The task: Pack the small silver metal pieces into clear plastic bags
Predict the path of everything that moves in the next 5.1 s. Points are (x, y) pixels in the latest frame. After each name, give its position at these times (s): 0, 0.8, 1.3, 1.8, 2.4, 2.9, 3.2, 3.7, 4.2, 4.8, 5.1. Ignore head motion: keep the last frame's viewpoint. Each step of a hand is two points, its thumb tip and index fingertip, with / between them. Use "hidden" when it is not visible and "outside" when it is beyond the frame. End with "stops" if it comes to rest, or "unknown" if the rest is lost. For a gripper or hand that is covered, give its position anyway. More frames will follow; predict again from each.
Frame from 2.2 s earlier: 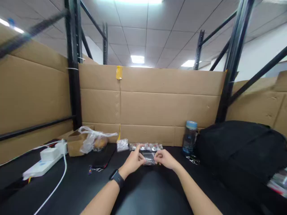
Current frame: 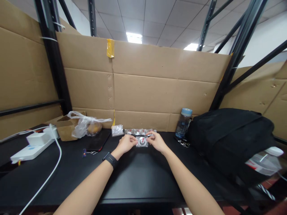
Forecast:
clear plastic bag with silver piece: (142, 142) (142, 142) (145, 132) stops
round silver metal disc: hidden hidden (158, 145) (158, 145) (157, 144) (157, 144) (152, 139) (144, 138) (144, 138) (144, 139) (143, 141)
small red plastic piece: hidden hidden (129, 140) (129, 140) (131, 140) (135, 140) (137, 140) (139, 138) (139, 139) stops
left hand: (138, 143)/(137, 143) (138, 145)/(138, 145) (123, 141)/(125, 137) (128, 143)/(129, 142) (129, 143)/(129, 144) (134, 141)/(134, 143) (138, 142)/(139, 141) (140, 139)/(141, 142) (139, 140)/(140, 143) (139, 140)/(141, 142) (140, 141)/(140, 145)
right hand: (146, 140)/(146, 136) (145, 144)/(146, 145) (147, 134)/(149, 136) (148, 135)/(152, 135) (158, 149)/(156, 143) (159, 149)/(156, 142) (150, 145)/(148, 136) (141, 144)/(141, 135) (141, 143)/(141, 135) (140, 145)/(141, 136) (140, 147)/(141, 139)

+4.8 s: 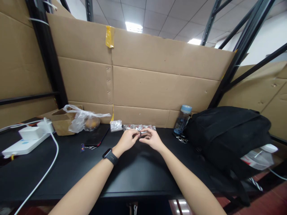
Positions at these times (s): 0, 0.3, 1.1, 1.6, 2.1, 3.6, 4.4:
round silver metal disc: (143, 135) (143, 137) (141, 136) (141, 139) (142, 149) stops
small red plastic piece: (139, 135) (138, 137) hidden hidden (142, 146) stops
small red plastic piece: hidden hidden hidden hidden (128, 135) (137, 131) (137, 132)
left hand: (139, 135)/(140, 138) (139, 136)/(140, 140) (139, 136)/(141, 138) (143, 142)/(143, 139) (127, 137)/(130, 133) (139, 131)/(140, 132) (138, 133)/(139, 134)
right hand: (140, 141)/(141, 132) (140, 142)/(141, 135) (141, 137)/(143, 137) (142, 136)/(143, 137) (144, 144)/(144, 145) (141, 138)/(142, 129) (139, 137)/(141, 129)

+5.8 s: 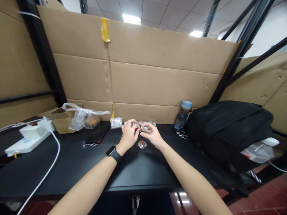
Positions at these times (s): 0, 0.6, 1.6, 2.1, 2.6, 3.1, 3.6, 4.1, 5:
small clear plastic bag: hidden hidden hidden hidden hidden hidden (118, 118) (125, 123) (140, 132)
round silver metal disc: (143, 129) (143, 129) (145, 138) (145, 138) (145, 138) (145, 138) (145, 138) (145, 138) (148, 140)
small red plastic piece: (138, 128) (141, 128) (145, 137) (145, 137) (145, 137) (145, 137) (145, 137) hidden hidden
left hand: (139, 129)/(139, 129) (138, 128)/(140, 128) (128, 135)/(130, 135) (132, 134)/(132, 136) (120, 128)/(123, 123) (116, 127)/(117, 127) (118, 122)/(119, 122) (142, 134)/(144, 131) (142, 143)/(142, 147)
right hand: (141, 135)/(143, 127) (143, 131)/(143, 132) (154, 137)/(151, 132) (157, 139)/(154, 134) (155, 138)/(153, 134) (154, 138)/(153, 134) (154, 137)/(153, 133) (147, 140)/(141, 136) (150, 140)/(147, 139)

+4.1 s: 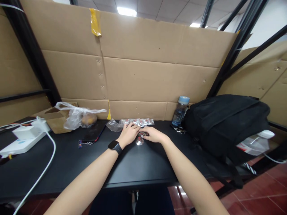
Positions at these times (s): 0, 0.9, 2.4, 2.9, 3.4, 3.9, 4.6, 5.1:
small clear plastic bag: (122, 121) (136, 129) hidden (141, 133) (144, 136) (143, 135) (142, 134) (143, 137)
round silver metal disc: (139, 142) (138, 143) (135, 127) hidden hidden hidden hidden hidden
round silver metal disc: (142, 135) (146, 137) (141, 127) (150, 122) (151, 128) (153, 134) (147, 134) hidden
small red plastic piece: hidden hidden hidden (148, 122) (150, 129) (151, 134) hidden hidden
left hand: (139, 131)/(141, 128) (139, 139)/(139, 144) (136, 127)/(137, 127) (139, 136)/(139, 138) (143, 143)/(142, 140) (145, 146)/(149, 142) (142, 149)/(148, 145) (136, 145)/(140, 139)
right hand: (144, 137)/(137, 133) (147, 137)/(144, 136) (139, 130)/(138, 123) (147, 125)/(148, 118) (149, 134)/(147, 127) (153, 141)/(152, 137) (149, 139)/(147, 134) (145, 134)/(142, 131)

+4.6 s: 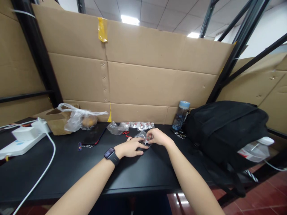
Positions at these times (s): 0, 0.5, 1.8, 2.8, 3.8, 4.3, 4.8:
small clear plastic bag: (143, 137) (144, 141) (143, 140) (134, 127) (132, 126) stops
left hand: (143, 153)/(149, 149) (137, 148)/(141, 142) (140, 140)/(142, 141) (132, 127)/(132, 129) (127, 129)/(129, 129) (131, 128)/(130, 124) (131, 130)/(131, 126)
right hand: (150, 143)/(148, 138) (146, 138)/(143, 135) (151, 141)/(146, 139) (150, 132)/(148, 128) (156, 141)/(153, 136) stops

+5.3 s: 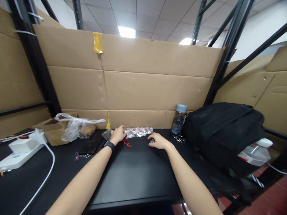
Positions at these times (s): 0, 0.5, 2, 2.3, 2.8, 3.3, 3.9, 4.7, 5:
small clear plastic bag: (129, 133) (138, 132) (139, 134) (140, 135) (139, 134) (139, 134) (130, 133) (130, 132) hidden
round silver metal disc: (152, 140) hidden hidden hidden hidden hidden (153, 142) (153, 141) (148, 132)
left hand: (126, 133)/(125, 128) (134, 131)/(135, 125) (137, 132)/(138, 133) (139, 136)/(139, 132) (137, 130)/(138, 130) (139, 136)/(138, 130) (128, 135)/(127, 129) (132, 145)/(132, 147) (139, 136)/(139, 135)
right hand: (150, 145)/(148, 140) (143, 136)/(144, 128) (144, 133)/(144, 134) (144, 133)/(144, 133) (143, 133)/(142, 132) (142, 134)/(142, 137) (148, 133)/(147, 130) (153, 145)/(151, 140) (146, 138)/(146, 130)

